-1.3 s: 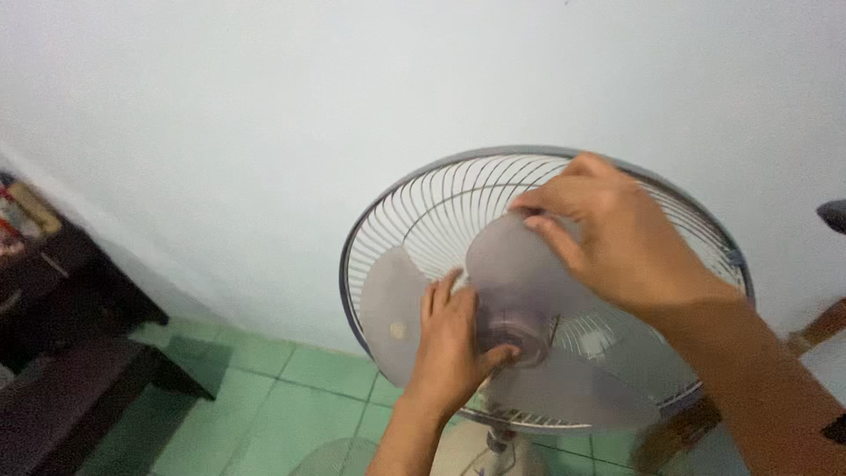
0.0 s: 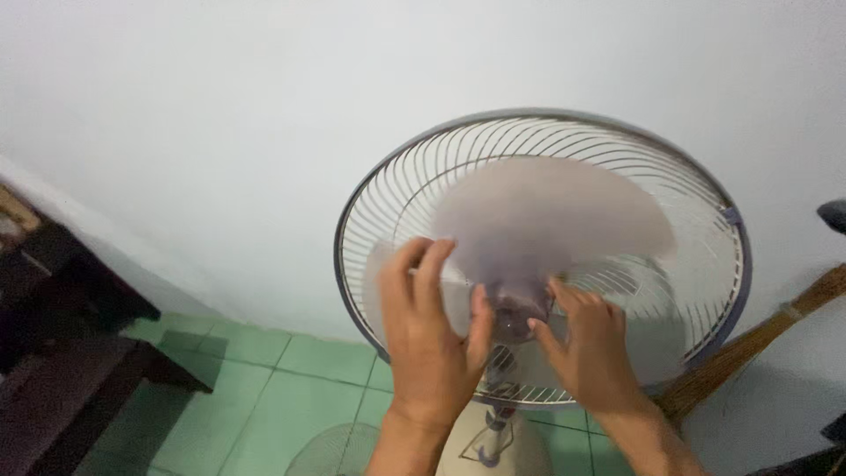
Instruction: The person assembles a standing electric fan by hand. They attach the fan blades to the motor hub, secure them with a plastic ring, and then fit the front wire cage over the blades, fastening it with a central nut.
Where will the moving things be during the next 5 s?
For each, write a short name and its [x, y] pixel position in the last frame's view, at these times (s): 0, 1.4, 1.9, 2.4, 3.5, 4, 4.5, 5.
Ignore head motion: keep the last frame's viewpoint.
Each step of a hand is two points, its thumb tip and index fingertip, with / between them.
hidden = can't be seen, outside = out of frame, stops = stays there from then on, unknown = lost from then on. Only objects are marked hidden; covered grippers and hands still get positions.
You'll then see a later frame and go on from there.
translucent three-blade fan propeller: [518, 312] [512, 305] [513, 310] [514, 312] [472, 393] outside outside [338, 472]
left hand: [479, 288]/[448, 237] [511, 326]/[483, 275] [505, 324]/[485, 291] [504, 325]/[482, 317] [464, 407]/[457, 372] outside outside outside
right hand: [532, 325]/[553, 279] [556, 336]/[570, 300] [518, 327]/[537, 300] [549, 292]/[544, 299] [541, 317]/[546, 312] [512, 460]/[495, 450] outside outside

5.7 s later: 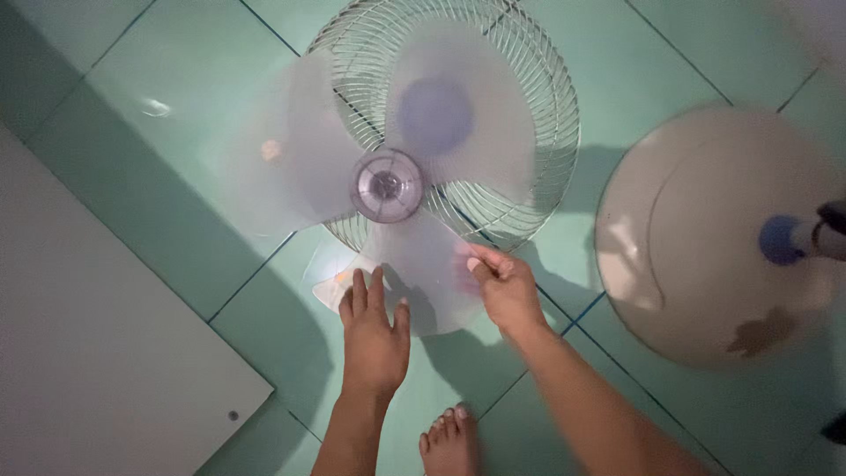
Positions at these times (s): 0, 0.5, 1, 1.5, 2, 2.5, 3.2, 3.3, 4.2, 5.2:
translucent three-blade fan propeller: [387, 185] [384, 181] [397, 206] stops
left hand: [402, 304]/[376, 270] [403, 308]/[376, 262] [415, 307]/[387, 251] unknown
right hand: [468, 262]/[464, 248] [453, 261]/[451, 249] [508, 296]/[509, 261] unknown

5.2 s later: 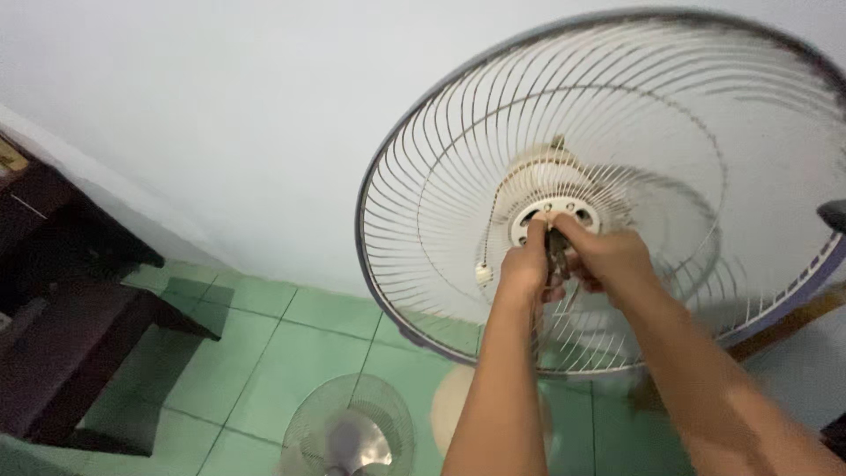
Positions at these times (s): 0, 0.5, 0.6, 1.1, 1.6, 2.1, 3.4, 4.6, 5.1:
white plastic locking ring: [555, 235] [566, 240] [572, 239] [589, 230] [575, 234] [556, 249] [554, 258] [549, 250] [545, 262]
left hand: [538, 214]/[561, 253] [534, 226]/[570, 254] [542, 247]/[578, 254] [602, 201]/[556, 235] [549, 219]/[569, 246] [535, 263]/[533, 247] [538, 284]/[527, 251] [525, 249]/[520, 224] [506, 266]/[530, 287]
right hand: [557, 220]/[570, 258] [546, 231]/[584, 259] [543, 236]/[599, 248] [602, 241]/[595, 227] [612, 241]/[595, 211] [587, 272]/[580, 230] [585, 292]/[585, 254] [569, 292]/[573, 247] [577, 301]/[565, 249]

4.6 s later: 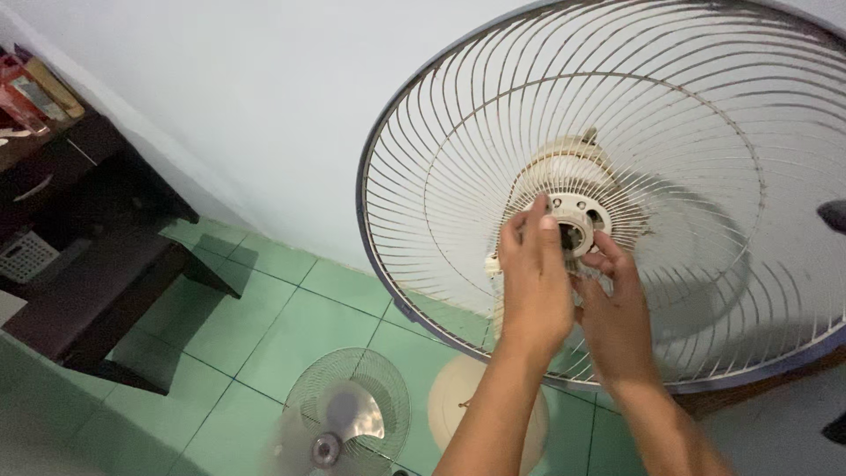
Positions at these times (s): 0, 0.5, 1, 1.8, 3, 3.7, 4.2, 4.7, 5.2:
white plastic locking ring: [568, 234] [564, 245] [570, 249] [571, 257] [586, 258] [582, 268] stops
left hand: [543, 225]/[542, 204] [523, 245]/[546, 271] [540, 239]/[548, 249] [534, 260]/[560, 276] [581, 233]/[547, 260] [557, 241]/[585, 282] [557, 248]/[580, 277] [565, 249]/[592, 279] [577, 245]/[568, 288]
right hand: [583, 278]/[594, 235] [589, 284]/[584, 230] [594, 278]/[603, 234] [606, 287]/[604, 255] [608, 288]/[605, 248] [617, 295]/[614, 259] [612, 292]/[614, 253] [615, 299]/[618, 253] [616, 297]/[611, 251]

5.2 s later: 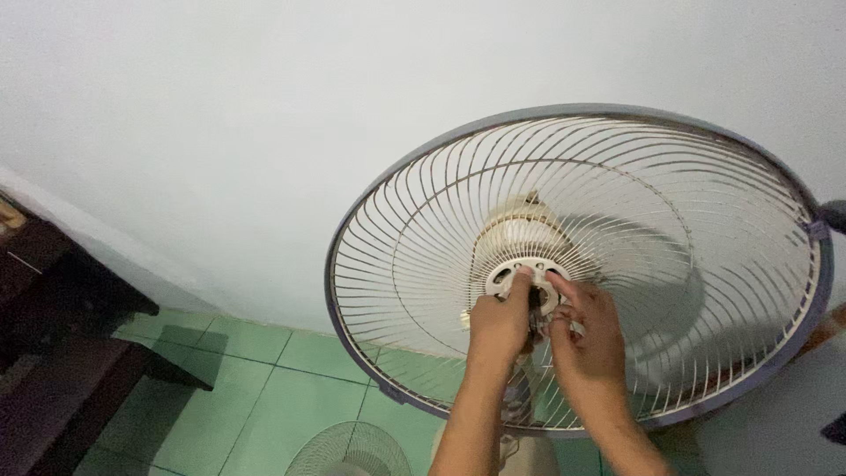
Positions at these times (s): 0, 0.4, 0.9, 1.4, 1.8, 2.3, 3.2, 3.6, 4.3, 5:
white plastic locking ring: [533, 296] [531, 300] [531, 339] [456, 457] outside outside outside outside hidden hidden
left hand: [522, 275]/[524, 315] [502, 287]/[551, 320] [499, 333]/[539, 351] [431, 459]/[456, 441] outside outside outside outside outside [388, 378]/[398, 358]
right hand: [560, 320]/[548, 277] [562, 324]/[559, 286] [569, 354]/[563, 334] outside/[477, 471] outside outside outside outside outside [560, 330]/[550, 332]

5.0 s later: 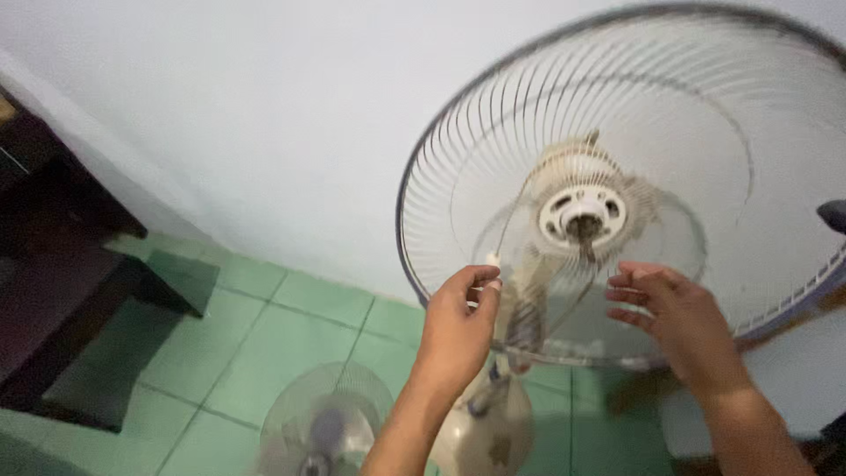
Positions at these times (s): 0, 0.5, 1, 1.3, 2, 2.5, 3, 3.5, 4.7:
wire fan guard with purple rim: [583, 218] [583, 218] [606, 238] [612, 239] [609, 241] [610, 235] [605, 239] [607, 248] [382, 368]
left hand: [495, 285]/[495, 273] [556, 175]/[517, 111] [572, 85]/[536, 3] [541, 112]/[534, 114] [524, 116]/[522, 123] [535, 118]/[528, 130] [523, 122]/[520, 130] [505, 137]/[508, 136] [191, 414]/[211, 430]
right hand: [642, 266]/[621, 272] [651, 248]/[654, 235] [661, 235]/[651, 228] [657, 221]/[656, 234] [643, 219]/[655, 239] [631, 211]/[653, 242] [647, 222]/[654, 234] [674, 241]/[671, 242] [537, 400]/[540, 367]

